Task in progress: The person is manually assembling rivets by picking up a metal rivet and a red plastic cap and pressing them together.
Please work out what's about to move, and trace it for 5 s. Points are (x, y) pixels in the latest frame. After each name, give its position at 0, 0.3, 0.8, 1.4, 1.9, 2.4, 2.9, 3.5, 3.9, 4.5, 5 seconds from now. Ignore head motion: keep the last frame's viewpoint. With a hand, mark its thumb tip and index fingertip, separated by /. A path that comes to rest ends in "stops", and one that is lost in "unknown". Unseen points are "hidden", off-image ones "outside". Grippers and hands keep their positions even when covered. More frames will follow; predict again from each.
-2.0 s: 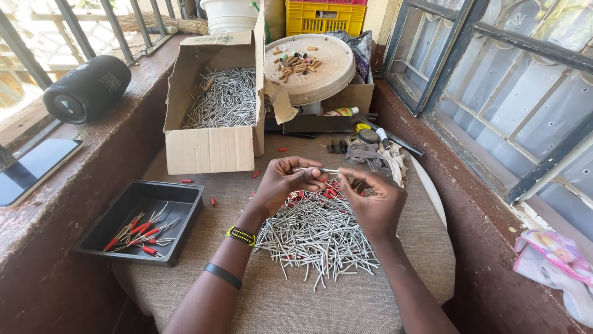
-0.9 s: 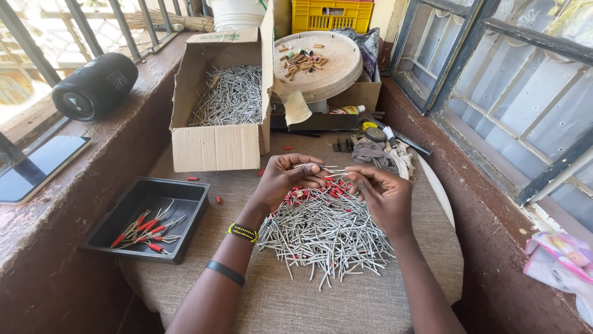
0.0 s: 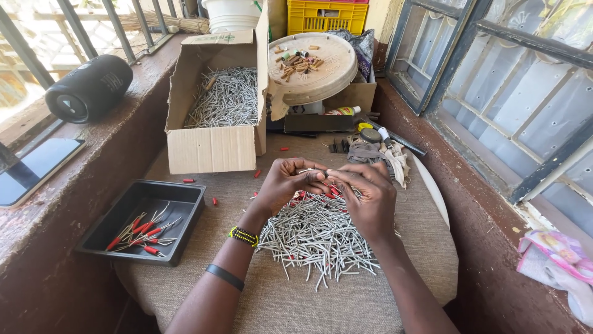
red cap with metal pins: (320, 172) (321, 172) (317, 170) (320, 171) (321, 171) (322, 171) (296, 164) (168, 200) hidden hidden hidden
left hand: (324, 176)/(328, 169) (323, 174)/(327, 168) (313, 168)/(317, 163) (314, 171)/(319, 165) (317, 172)/(321, 165) (322, 175)/(323, 166) (300, 171)/(296, 155) (168, 191)/(161, 209) (168, 168)/(158, 191) (293, 186)/(300, 186) (300, 176)/(297, 176)
right hand: (338, 177)/(334, 174) (339, 182)/(334, 174) (348, 189)/(346, 182) (362, 168)/(363, 161) (339, 170)/(342, 163) (338, 173)/(338, 169) (350, 172)/(352, 158) (344, 176)/(341, 174) (338, 181)/(336, 179) (326, 230)/(319, 211) (327, 224)/(320, 205)

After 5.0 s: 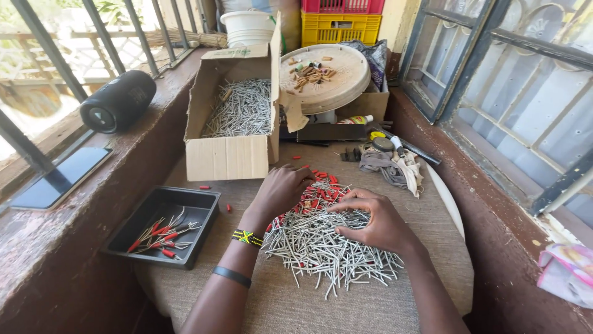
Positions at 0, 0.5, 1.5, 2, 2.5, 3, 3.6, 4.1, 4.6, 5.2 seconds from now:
left hand: (312, 182)/(309, 183) (328, 180)/(332, 178) (332, 178)/(335, 173) (331, 180)/(334, 176) (329, 176)/(333, 172) (333, 181)/(335, 175) (337, 187)/(339, 181) (329, 179)/(330, 173) (333, 185)/(333, 178) (339, 186)/(338, 177)
right hand: (338, 231)/(331, 212) (347, 217)/(335, 209) (356, 188)/(350, 182) (347, 214)/(341, 207) (359, 191)/(354, 185) (355, 187)/(354, 181) (356, 188)/(354, 181) (354, 184)/(355, 181) (351, 190)/(351, 185) (357, 183)/(358, 178)

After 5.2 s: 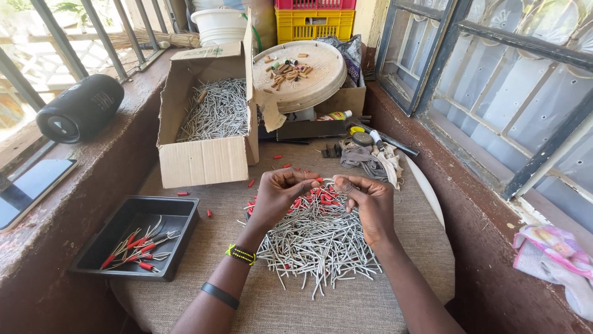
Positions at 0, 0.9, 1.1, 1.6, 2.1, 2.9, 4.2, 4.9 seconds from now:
left hand: (319, 185)/(318, 175) (315, 180)/(313, 172) (314, 181)/(314, 173) (317, 185)/(321, 182) (313, 180)/(317, 179) (307, 176)/(311, 175) (315, 180)/(320, 176) (316, 180)/(318, 175)
right hand: (337, 180)/(337, 175) (330, 183)/(334, 180) (333, 184)/(332, 179) (331, 187)/(329, 182) (331, 185)/(331, 182) (339, 181)/(337, 180) (328, 189)/(325, 181) (335, 184)/(333, 184)

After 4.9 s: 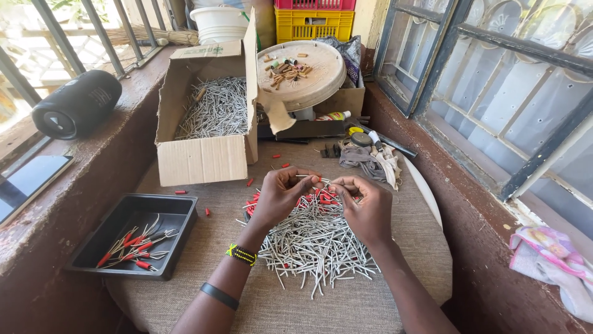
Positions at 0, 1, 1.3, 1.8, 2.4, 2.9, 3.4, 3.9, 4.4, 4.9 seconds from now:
red cap with metal pins: (316, 179) (317, 185) (321, 182) (320, 182) (210, 183) (178, 194) (163, 236) stops
left hand: (316, 179)/(318, 175) (319, 189)/(322, 181) (322, 185)/(323, 172) (321, 184)/(320, 177) (204, 188)/(209, 179) (171, 204)/(172, 199) (276, 185)/(290, 180) (271, 186)/(279, 184) (286, 175)/(298, 171) (285, 175)/(292, 175)
right hand: (336, 184)/(334, 183) (329, 189)/(334, 187) (327, 191)/(332, 173) (329, 186)/(328, 177) (325, 195)/(320, 189) (328, 196)/(321, 191) (309, 245)/(303, 213) (320, 211)/(315, 210) (318, 223)/(320, 218) (321, 209)/(319, 205)

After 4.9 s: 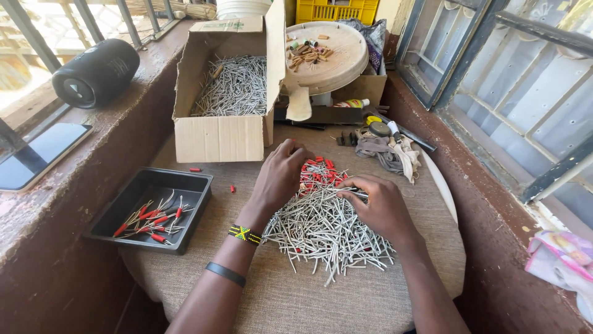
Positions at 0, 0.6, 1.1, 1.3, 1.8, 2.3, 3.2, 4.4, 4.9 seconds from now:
red cap with metal pins: hidden hidden hidden (294, 169) (318, 161) (324, 164) (325, 167) (341, 178) (342, 177)
left hand: (304, 160)/(311, 160) (304, 158)/(312, 157) (308, 160)/(316, 159) (310, 156)/(316, 155) (317, 154)/(320, 149) (322, 157)/(324, 151) (322, 159)/(327, 153) (335, 176)/(338, 171) (335, 176)/(338, 170)
right hand: (340, 197)/(337, 193) (330, 216)/(324, 200) (334, 213)/(330, 206) (338, 205)/(333, 198) (349, 177)/(348, 170) (355, 177)/(351, 165) (355, 178)/(347, 174) (350, 180)/(345, 191) (350, 177)/(346, 190)

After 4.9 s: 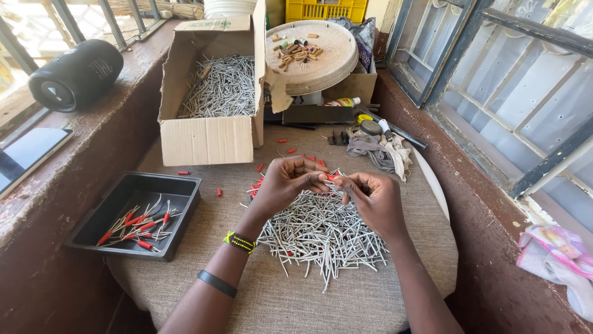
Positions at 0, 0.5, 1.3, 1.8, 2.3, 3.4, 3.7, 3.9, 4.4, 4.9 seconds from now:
left hand: (325, 177)/(327, 170) (321, 172)/(322, 167) (326, 177)/(327, 170) (327, 175)/(328, 172) (321, 171)/(324, 170) (316, 168)/(319, 169) (320, 169)/(323, 170) (322, 170)/(324, 170) (326, 177)/(326, 170) (326, 175)/(327, 168)
right hand: (340, 178)/(336, 190) (348, 173)/(346, 183) (344, 174)/(341, 187) (344, 176)/(338, 182) (346, 177)/(341, 184) (347, 177)/(352, 172) (340, 175)/(346, 170) (343, 174)/(347, 170) stops

